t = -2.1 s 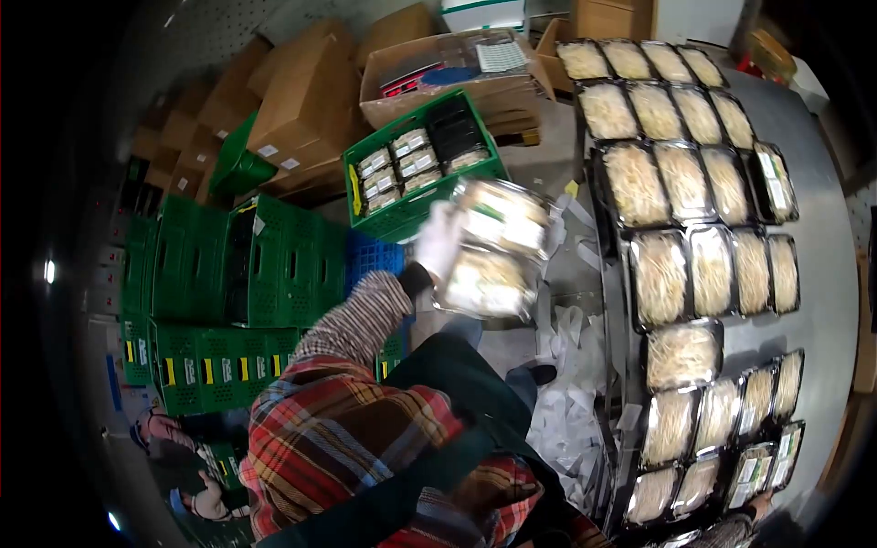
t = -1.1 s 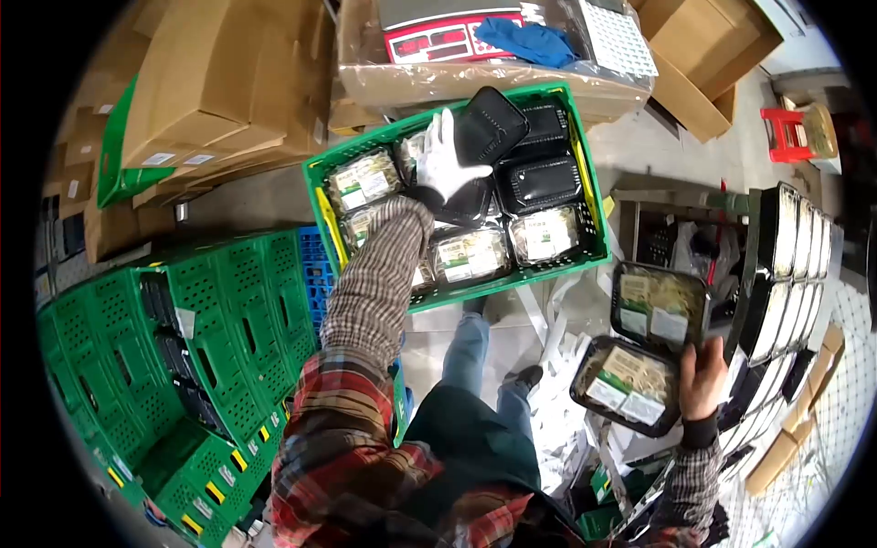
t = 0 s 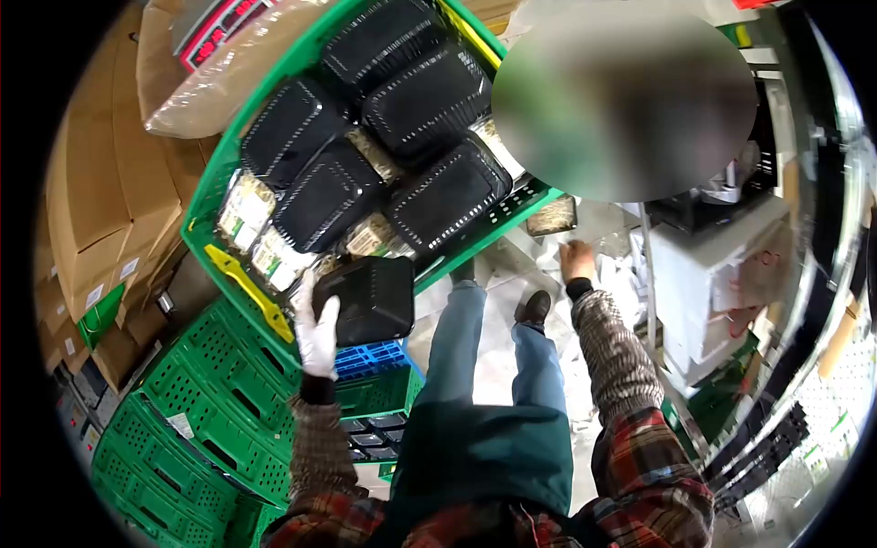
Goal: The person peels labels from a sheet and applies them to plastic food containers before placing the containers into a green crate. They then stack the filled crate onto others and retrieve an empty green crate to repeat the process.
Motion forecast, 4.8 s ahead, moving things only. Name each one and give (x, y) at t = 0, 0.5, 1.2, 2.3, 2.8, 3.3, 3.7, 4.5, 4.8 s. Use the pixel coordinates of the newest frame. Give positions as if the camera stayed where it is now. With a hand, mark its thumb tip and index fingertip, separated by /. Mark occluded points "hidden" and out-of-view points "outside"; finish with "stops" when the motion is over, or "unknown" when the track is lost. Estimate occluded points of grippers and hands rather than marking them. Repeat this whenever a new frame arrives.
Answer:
black food container: (551, 215) (539, 215) (786, 361) (759, 442) (759, 442) (759, 442) (759, 442) hidden hidden
black food container: (867, 259) (867, 259) (867, 259) (867, 259) (867, 259) (867, 259) (872, 313) (172, 343) (130, 383)
pair of black food containers: hidden hidden hidden hidden hidden (721, 485) (724, 508) outside outside
left hand: (333, 299)/(307, 271) (320, 283)/(332, 269) (377, 303)/(333, 248) (771, 458)/(780, 446) (752, 460)/(753, 451) (852, 362)/(850, 354) (856, 318)/(858, 307) (184, 299)/(183, 287) (214, 291)/(214, 280)
right hand: (558, 249)/(569, 244) (558, 210)/(566, 207) (803, 408)/(798, 399) (719, 480)/(720, 479) (723, 478)/(725, 478) (729, 504)/(724, 506) (743, 516)/(742, 518) outside outside

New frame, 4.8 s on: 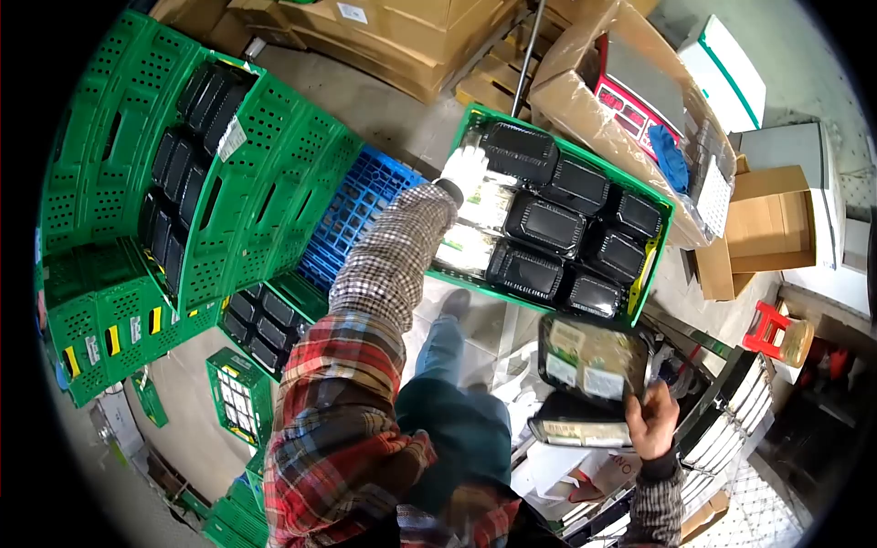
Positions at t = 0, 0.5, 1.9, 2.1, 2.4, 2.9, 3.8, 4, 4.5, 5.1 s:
green crate of food containers: (551, 219) (551, 219) (511, 243) (475, 248) (227, 201) (138, 171) (186, 148) stops
empty green folding crate: hidden hidden hidden hidden (539, 207) (539, 207) (539, 207) (534, 202) (544, 206) (535, 232)
pair of black food containers: (589, 384) (462, 238) (447, 281) (447, 281) (447, 281) (447, 281) hidden hidden hidden hidden
left hand: (479, 169)/(481, 164) (418, 227)/(397, 197) (407, 228)/(394, 236) (297, 273)/(302, 281) (112, 332)/(127, 340) (100, 288)/(105, 290) (114, 299)/(98, 303) (320, 229)/(311, 207) (537, 222)/(532, 214) (520, 230)/(507, 225)
right hand: (630, 397)/(643, 405) (525, 270)/(523, 263) (587, 254)/(585, 260) (663, 220)/(656, 227) outside (175, 20)/(188, 23) (295, 83)/(309, 65) (526, 210)/(531, 198) (590, 195)/(589, 187) (560, 237)/(573, 239)

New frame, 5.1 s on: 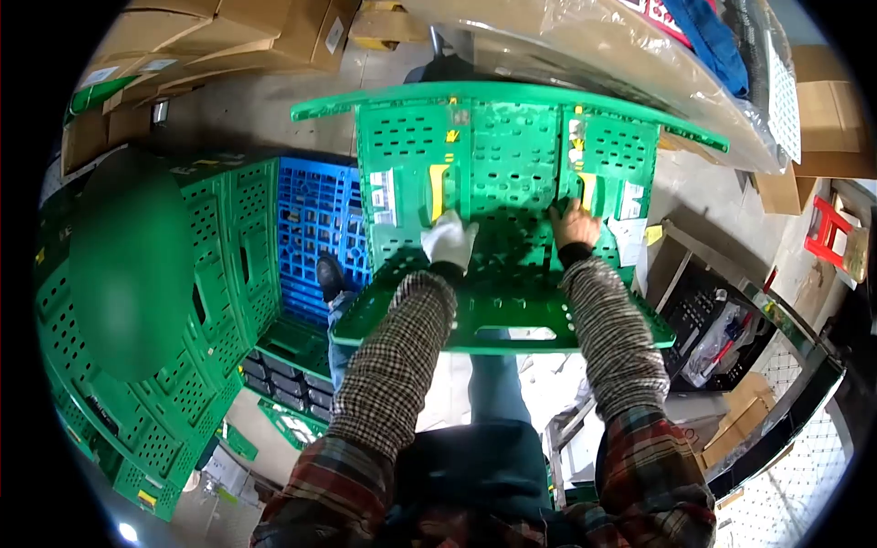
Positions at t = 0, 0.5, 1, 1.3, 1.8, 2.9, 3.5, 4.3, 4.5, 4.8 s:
empty green folding crate: (504, 219) (510, 227) (488, 207) (457, 239) (511, 221) (570, 233) (604, 344) stops
left hand: (475, 228)/(453, 225) (333, 291)/(296, 270) (341, 298)/(324, 288) (343, 298)/(326, 287) (348, 293)/(336, 277) (596, 285)/(593, 286) (635, 276)/(638, 270) outside outside outside
right hand: (551, 210)/(572, 208) (651, 243)/(669, 231) (422, 233)/(409, 219) (653, 235)/(650, 217) (585, 417)/(591, 420) (541, 445)/(529, 449) (513, 467)/(502, 465) (447, 537)/(447, 535) outside outside

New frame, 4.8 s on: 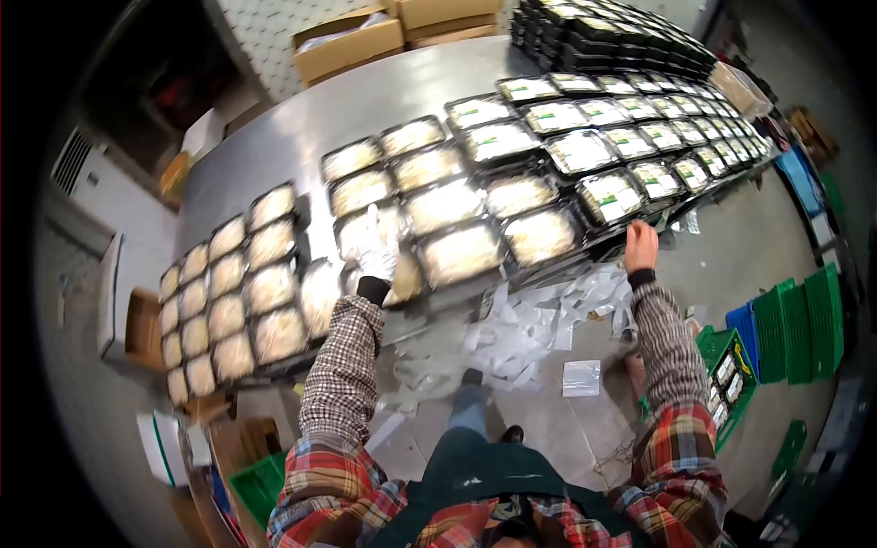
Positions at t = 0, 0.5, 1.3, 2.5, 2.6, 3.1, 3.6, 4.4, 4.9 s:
pair of black food containers: (596, 174) (590, 179) (760, 276) (676, 436) (678, 435) (696, 438) (681, 437) stops
pair of black food containers: (491, 127) (487, 133) (618, 161) (727, 345) (733, 337) (759, 392) (735, 417) hidden hidden
left hand: (393, 226)/(371, 208) (454, 123)/(441, 131) (565, 103)/(545, 89) (737, 345)/(734, 342) (740, 348)/(738, 344) (759, 383)/(761, 382) (731, 401)/(731, 400) (709, 419)/(712, 417) (624, 155)/(606, 146)
right hand: (630, 228)/(633, 226) (610, 154)/(618, 163) (792, 297)/(791, 304) (703, 450)/(700, 458) (705, 450)/(702, 456) (716, 455)/(719, 451) (723, 431)/(725, 424) (697, 430)/(704, 428) (736, 168)/(736, 165)

